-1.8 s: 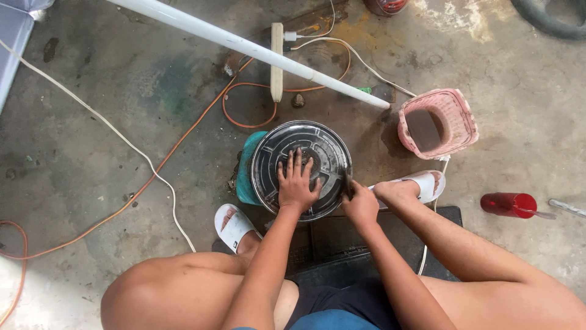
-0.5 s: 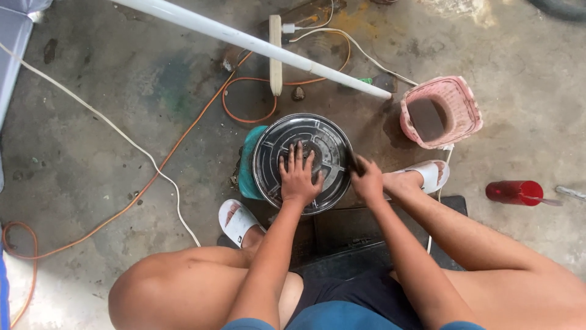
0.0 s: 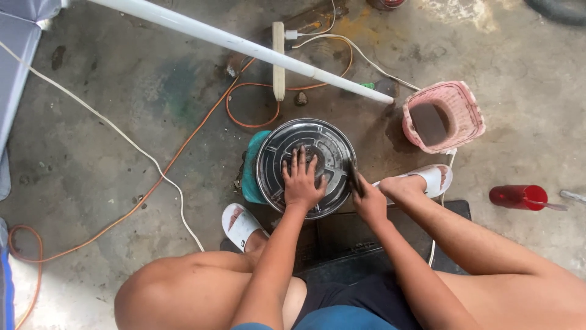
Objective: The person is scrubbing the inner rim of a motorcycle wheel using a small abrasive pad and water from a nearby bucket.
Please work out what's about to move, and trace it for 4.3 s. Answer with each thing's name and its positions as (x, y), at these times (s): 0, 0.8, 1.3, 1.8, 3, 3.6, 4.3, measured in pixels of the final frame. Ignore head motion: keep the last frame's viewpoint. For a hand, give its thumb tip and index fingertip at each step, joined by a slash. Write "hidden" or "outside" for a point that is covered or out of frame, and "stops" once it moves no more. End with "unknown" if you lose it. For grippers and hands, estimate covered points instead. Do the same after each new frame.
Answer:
right hand: (349, 188)/(353, 174) (353, 181)/(356, 164) (352, 182)/(356, 167) (353, 189)/(355, 172) (353, 177)/(352, 162) (352, 188)/(356, 175) (352, 190)/(355, 177)

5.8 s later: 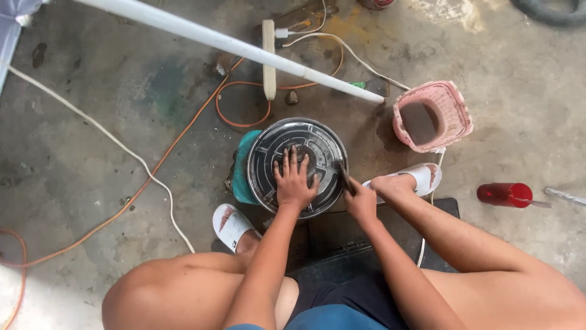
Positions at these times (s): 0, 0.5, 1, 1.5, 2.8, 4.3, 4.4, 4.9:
small dark abrasive pad: (346, 180) (347, 167) (349, 172) (350, 173) (348, 171) (347, 174) (348, 185) (344, 168)
right hand: (345, 192)/(346, 178) (348, 178)/(348, 164) (349, 188)/(351, 174) (349, 187)/(351, 174) (347, 182)/(350, 169) (346, 190)/(348, 172) (344, 193)/(348, 178) (348, 182)/(347, 161)

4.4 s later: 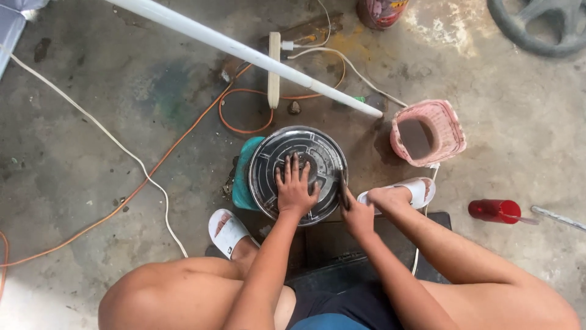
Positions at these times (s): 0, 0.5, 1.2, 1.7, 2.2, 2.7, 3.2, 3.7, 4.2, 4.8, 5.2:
small dark abrasive pad: (343, 193) (340, 176) (342, 176) (340, 176) (342, 186) (340, 179) (334, 192) (336, 181) (336, 191) (336, 188) (338, 182)
right hand: (339, 201)/(343, 186) (343, 191)/(342, 170) (341, 190)/(341, 179) (340, 186)/(337, 170) (341, 201)/(340, 190) (337, 188)/(340, 169) (323, 210)/(339, 187) (331, 197)/(342, 177) (327, 208)/(341, 190) (319, 201)/(340, 182) (326, 189)/(342, 181)

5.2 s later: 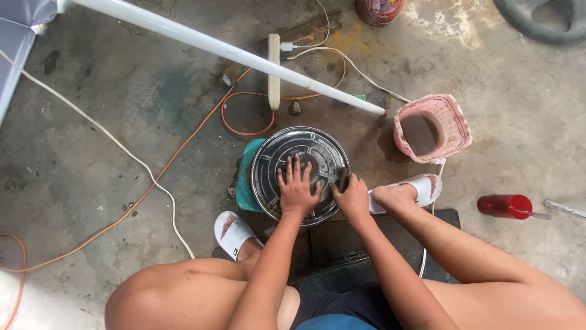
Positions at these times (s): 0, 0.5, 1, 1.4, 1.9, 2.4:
small dark abrasive pad: (342, 180) (348, 178) (348, 178) (344, 178) (345, 176) (343, 167)
right hand: (330, 187)/(347, 179) (345, 187)/(350, 179) (345, 185)/(349, 173) (343, 186)/(347, 173) (344, 183)/(344, 169) (345, 177)/(342, 162)

